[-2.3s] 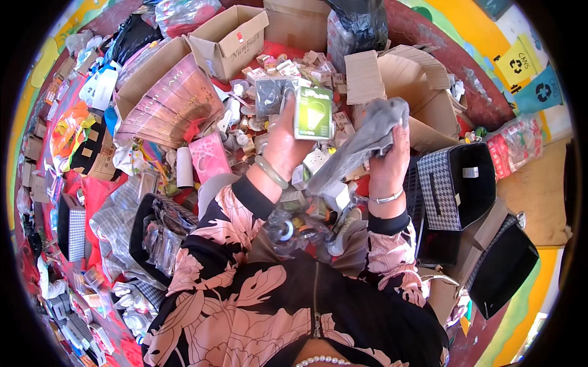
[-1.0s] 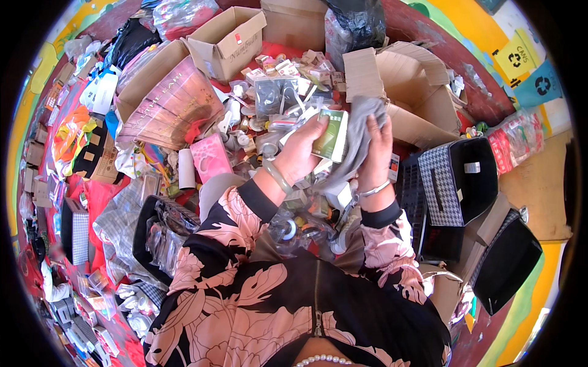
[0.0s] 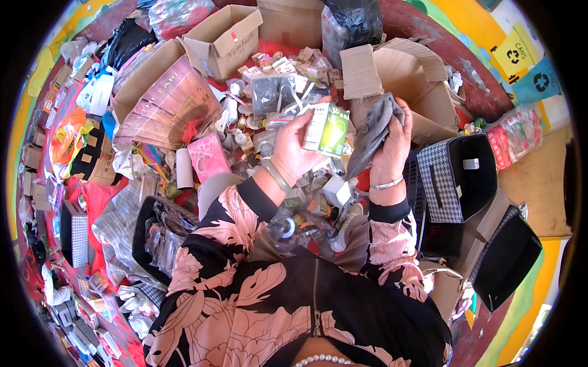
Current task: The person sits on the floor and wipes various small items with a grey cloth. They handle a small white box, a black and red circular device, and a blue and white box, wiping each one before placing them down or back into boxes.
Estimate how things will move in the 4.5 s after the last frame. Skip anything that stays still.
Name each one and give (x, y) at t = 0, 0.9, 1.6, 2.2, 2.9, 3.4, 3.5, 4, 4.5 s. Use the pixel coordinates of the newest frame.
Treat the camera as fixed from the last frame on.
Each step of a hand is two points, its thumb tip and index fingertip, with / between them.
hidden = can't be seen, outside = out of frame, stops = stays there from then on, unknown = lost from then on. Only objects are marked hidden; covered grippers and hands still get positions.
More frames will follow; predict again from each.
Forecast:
small green and white box: (327, 129) (325, 142) (321, 133) (321, 128) (439, 134) (466, 174) (469, 180) stops
grey cloth: (375, 128) (346, 124) (343, 119) (345, 140) (415, 174) (463, 183) (433, 179) (405, 179) (363, 179)
white cardboard box: (336, 191) (336, 191) (336, 191) (336, 191) (336, 191) (336, 191) (336, 191) (333, 185) (348, 151)
left hand: (307, 108)/(333, 101) (315, 118)/(333, 111) (307, 108)/(325, 111) (309, 107)/(329, 108) (311, 99)/(317, 96) (287, 97)/(304, 99) (287, 97)/(303, 100) (288, 105)/(305, 108) (305, 118)/(314, 120)
right hand: (390, 114)/(396, 100) (352, 131)/(347, 121) (342, 123)/(344, 110) (348, 136)/(344, 123) (443, 148)/(433, 146) (475, 175)/(474, 169) (442, 161)/(437, 157) (333, 201)/(347, 176) (367, 164)/(363, 134)

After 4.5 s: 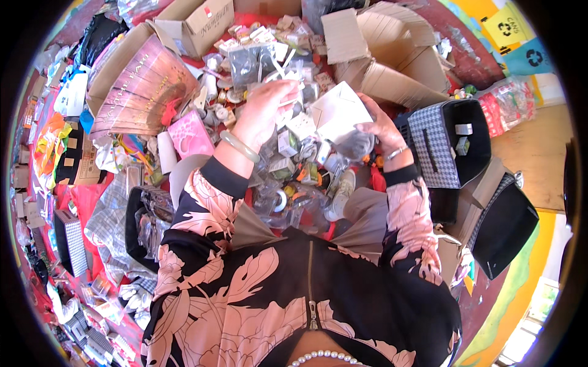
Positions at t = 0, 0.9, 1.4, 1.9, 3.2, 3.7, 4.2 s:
grey cloth: (355, 145) (351, 149) (361, 149) (365, 147) (359, 158) (370, 160) (357, 154)
white cardboard box: (340, 112) (352, 87) (383, 102) (374, 104) (364, 111) (364, 120) (352, 104)
left hand: (288, 83)/(297, 84) (318, 122)/(331, 96) (328, 139)/(352, 128) (327, 124)/(325, 84) (325, 133)/(332, 91) (301, 118)/(320, 93) (318, 108)/(341, 82)
right hand: (358, 129)/(352, 97) (381, 114)/(349, 91) (374, 127)/(355, 95) (368, 129)/(366, 85) (344, 140)/(362, 85) (361, 135)/(365, 91) (376, 121)/(358, 102)

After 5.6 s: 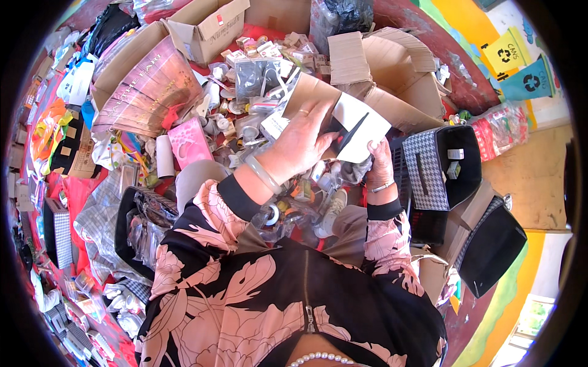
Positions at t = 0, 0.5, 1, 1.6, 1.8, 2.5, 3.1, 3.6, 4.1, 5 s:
grey cloth: (356, 170) (341, 168) (329, 166) (330, 168) hidden hidden hidden (345, 178) (362, 170) (376, 174)
white cardboard box: (351, 128) (344, 157) (304, 127) (302, 124) (310, 115) (339, 131) (336, 149) (319, 137) (300, 129) (309, 144)
black and red headlamp: hidden (346, 154) (305, 122) (305, 120) hidden hidden hidden hidden (375, 125) (408, 132)
left hand: (334, 136)/(336, 102) (334, 125)/(334, 118) (294, 102)/(288, 102) (294, 99)/(292, 97) (311, 117)/(309, 115) (328, 122)/(327, 116) (333, 129)/(332, 122) (308, 100)/(319, 115) (287, 93)/(301, 101) (302, 107)/(312, 111)
right hand: (372, 143)/(360, 121) (368, 147)/(345, 133) (336, 129)/(329, 127) (325, 145)/(324, 127) (323, 140)/(332, 123) (344, 128)/(356, 110) (372, 141)/(343, 117) (344, 152)/(357, 124) (397, 137)/(379, 124) (404, 137)/(384, 125)

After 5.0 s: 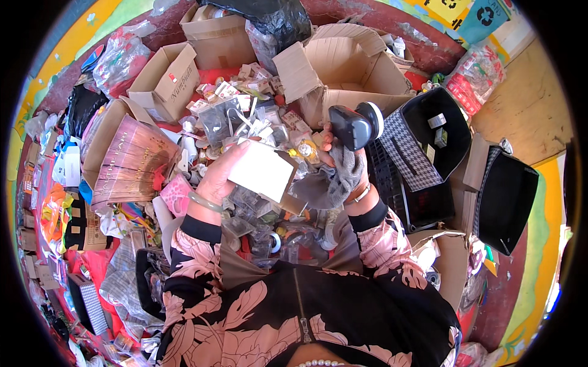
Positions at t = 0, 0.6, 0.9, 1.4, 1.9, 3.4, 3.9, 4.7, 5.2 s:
grey cloth: (338, 178) (336, 180) (334, 166) (328, 164) (317, 166) (331, 165) (339, 166) (328, 222) (316, 234)
white cardboard box: (265, 172) (263, 175) (267, 177) (270, 182) (269, 185) (212, 168) (206, 174) (236, 166) (242, 166)
black and red headlamp: (356, 125) (355, 126) (335, 117) (328, 118) (313, 128) (335, 118) (343, 120) (293, 220) (277, 241)
left hand: (245, 143)/(259, 141) (249, 145)/(261, 143) (256, 149)/(264, 148) (262, 157)/(264, 149) (266, 162)/(267, 151) (187, 137)/(219, 114) (189, 150)/(219, 113) (196, 136)/(224, 123) (213, 142)/(241, 127)
right hand: (354, 131)/(330, 127) (358, 134)/(334, 126) (359, 126)/(342, 119) (345, 126)/(347, 109) (315, 146)/(333, 117) (355, 124)/(348, 113) (362, 129)/(346, 124) (305, 208)/(284, 193) (288, 228)/(264, 216)

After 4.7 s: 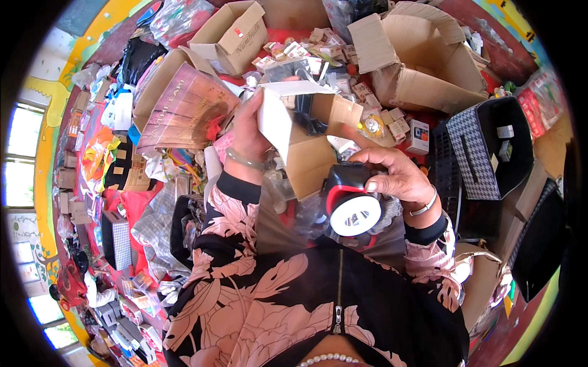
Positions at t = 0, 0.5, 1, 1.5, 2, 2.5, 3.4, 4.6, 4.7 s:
grey cloth: (388, 211) (372, 221) (385, 210) (387, 211) (418, 269) (375, 273) (368, 253) (382, 256) (381, 255)
white cardboard box: (301, 127) (308, 127) (307, 125) (307, 125) (345, 247) (323, 265) stops
black and red headlamp: (351, 199) (328, 219) (347, 205) (350, 203) (419, 214) (376, 229) (325, 211) (347, 221) (349, 217)
left hand: (259, 88)/(293, 79) (278, 96)/(311, 87) (260, 88)/(299, 81) (262, 87)/(302, 80) (326, 186)/(346, 192) (304, 196)/(310, 185) (294, 191)/(323, 166) (322, 210)/(340, 180) (322, 207)/(338, 176)
right hand: (368, 189)/(348, 167) (344, 208)/(321, 188) (361, 196)/(340, 169) (374, 186)/(346, 159) (452, 218)/(441, 190) (388, 252)/(416, 212) (376, 211)/(359, 186) (393, 209)/(368, 193) (393, 207)/(370, 190)

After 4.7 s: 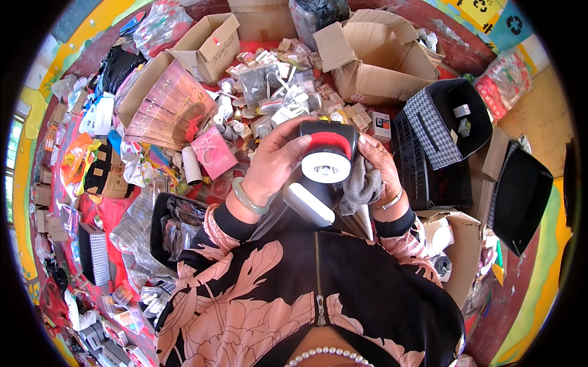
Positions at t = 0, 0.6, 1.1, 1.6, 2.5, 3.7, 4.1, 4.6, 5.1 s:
grey cloth: (361, 186) (365, 196) (367, 199) (367, 196) (362, 191) (359, 195) (363, 185) (364, 180) (368, 201)
black and red headlamp: (327, 152) (346, 154) (357, 156) (353, 158) (344, 151) (346, 155) (360, 143) (351, 141) (337, 123)
left hand: (306, 139)/(315, 119) (319, 168)/(324, 126) (334, 153)/(343, 132) (317, 138)/(334, 127) (335, 168)/(332, 117) (340, 182)/(329, 123) (333, 154)/(330, 127) (321, 139)/(330, 123) (313, 153)/(309, 116)
right hand: (361, 140)/(341, 132) (374, 149)/(346, 135) (378, 145)/(350, 140) (375, 168)/(365, 132) (358, 178)/(360, 129) (349, 184)/(364, 133) (354, 171)/(381, 131) (346, 167)/(367, 143) (376, 154)/(354, 137)

